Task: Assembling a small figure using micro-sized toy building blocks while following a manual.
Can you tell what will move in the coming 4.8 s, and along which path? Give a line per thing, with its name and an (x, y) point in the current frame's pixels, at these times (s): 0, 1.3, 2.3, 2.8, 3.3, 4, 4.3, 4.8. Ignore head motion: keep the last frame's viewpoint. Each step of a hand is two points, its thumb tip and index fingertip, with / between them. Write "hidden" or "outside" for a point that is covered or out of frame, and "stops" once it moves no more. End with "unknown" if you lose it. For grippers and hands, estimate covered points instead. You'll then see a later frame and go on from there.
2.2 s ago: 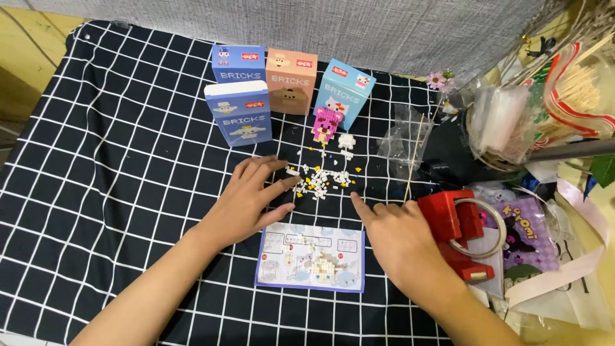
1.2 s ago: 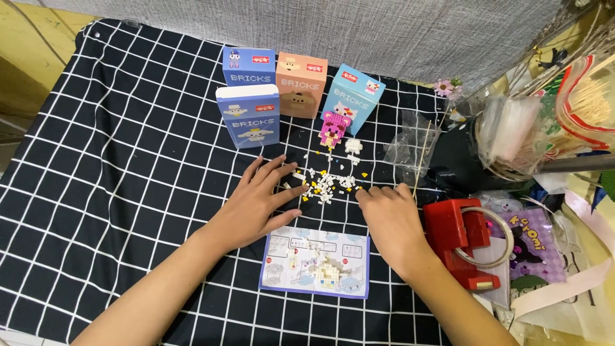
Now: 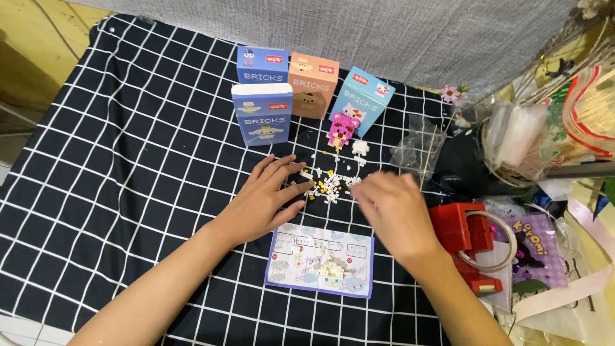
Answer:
partly built white micro-brick figure: (332, 270) (334, 270) (334, 258) (334, 255) (331, 248) (335, 251) (335, 251) (313, 205)
left hand: (306, 203)/(311, 189) (330, 282)/(337, 266) (340, 275)/(351, 253) (339, 272)/(350, 250) (334, 259)/(343, 244) (336, 262)/(345, 244) (335, 262)/(344, 245) (314, 218)/(307, 197)
right hand: (356, 200)/(353, 198) (336, 189)/(331, 188) (356, 265)/(359, 246) (355, 260)/(362, 246) (349, 269)/(359, 244) (348, 268)/(358, 250) (348, 269)/(359, 253) (362, 260)/(359, 248)

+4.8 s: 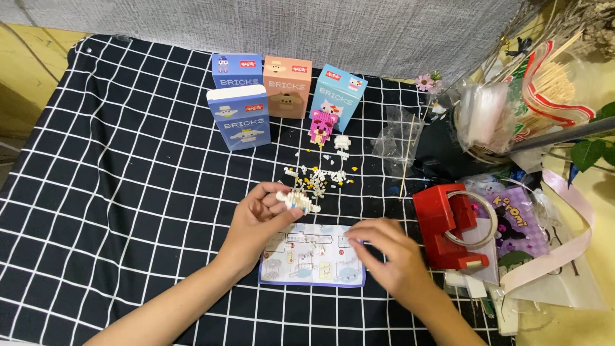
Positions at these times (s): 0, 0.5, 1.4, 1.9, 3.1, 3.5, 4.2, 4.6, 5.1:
partly built white micro-brick figure: (299, 202) (298, 196) (293, 193) (287, 188) (318, 224) (334, 240) stops
left hand: (299, 213)/(291, 194) (293, 206)/(293, 184) (288, 204)/(280, 189) (283, 199)/(276, 182) (316, 237)/(317, 210) (328, 259)/(332, 232) (330, 264)/(335, 238) stops
right hand: (351, 249)/(346, 238) (327, 255)/(324, 247) (366, 236)/(360, 228) (343, 254)/(332, 243) (340, 265)/(342, 267) (346, 242)/(341, 241) stops

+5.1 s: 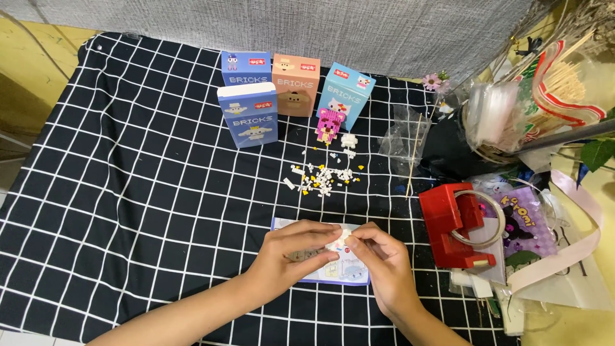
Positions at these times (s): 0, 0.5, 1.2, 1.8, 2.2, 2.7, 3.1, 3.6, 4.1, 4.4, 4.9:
partly built white micro-brick figure: (340, 240) (341, 244) (342, 248) (343, 249) (339, 245) (343, 256) (343, 263) (344, 266) (341, 273) (342, 273) (347, 265)
left hand: (335, 260)/(341, 234) (335, 260)/(342, 242) (335, 261)/(343, 243) (336, 263)/(342, 245) (333, 255)/(336, 237) (329, 260)/(339, 245) (329, 266)/(336, 252) (330, 271)/(340, 251) (328, 276)/(338, 262) (330, 278)/(338, 263) (328, 270)/(335, 256)
right hand: (350, 241)/(344, 240) (350, 245)/(339, 235) (350, 247)/(340, 241) (352, 249)/(343, 245) (340, 257)/(344, 234) (345, 263)/(350, 245) (343, 269)/(350, 251) (349, 270)/(354, 256) (349, 276)/(353, 263) (348, 275)/(352, 265) (345, 273)/(349, 251)

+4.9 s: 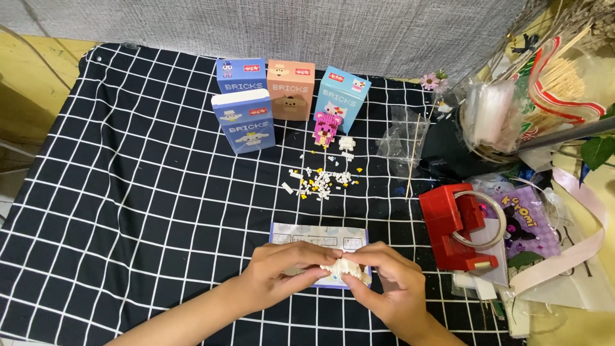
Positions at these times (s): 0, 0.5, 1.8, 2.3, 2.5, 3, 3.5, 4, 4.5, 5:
partly built white micro-brick figure: (344, 270) (342, 268) (342, 261) stops
left hand: (324, 276)/(331, 262) (329, 269)/(334, 257) (326, 275)/(324, 255) (324, 265)/(324, 246) (324, 263)/(322, 246) (323, 264)/(324, 247) stops

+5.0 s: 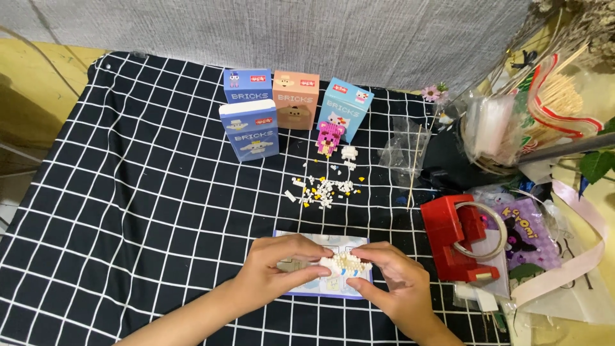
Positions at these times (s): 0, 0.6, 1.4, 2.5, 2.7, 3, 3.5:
partly built white micro-brick figure: (345, 265) (344, 266) (327, 242) (321, 237) (294, 208) (271, 174) (257, 165)
left hand: (327, 277)/(329, 255) (330, 315)/(339, 231) (324, 257)/(325, 210) (311, 249)/(312, 238) (296, 218)/(287, 200) (265, 181)/(260, 176) (248, 169)/(242, 170)
right hand: (350, 284)/(354, 254) (349, 283)/(352, 255) (359, 258)/(369, 232) (350, 264)/(352, 236) (348, 262)/(347, 239) (346, 266)/(343, 243) (340, 273)/(336, 256)

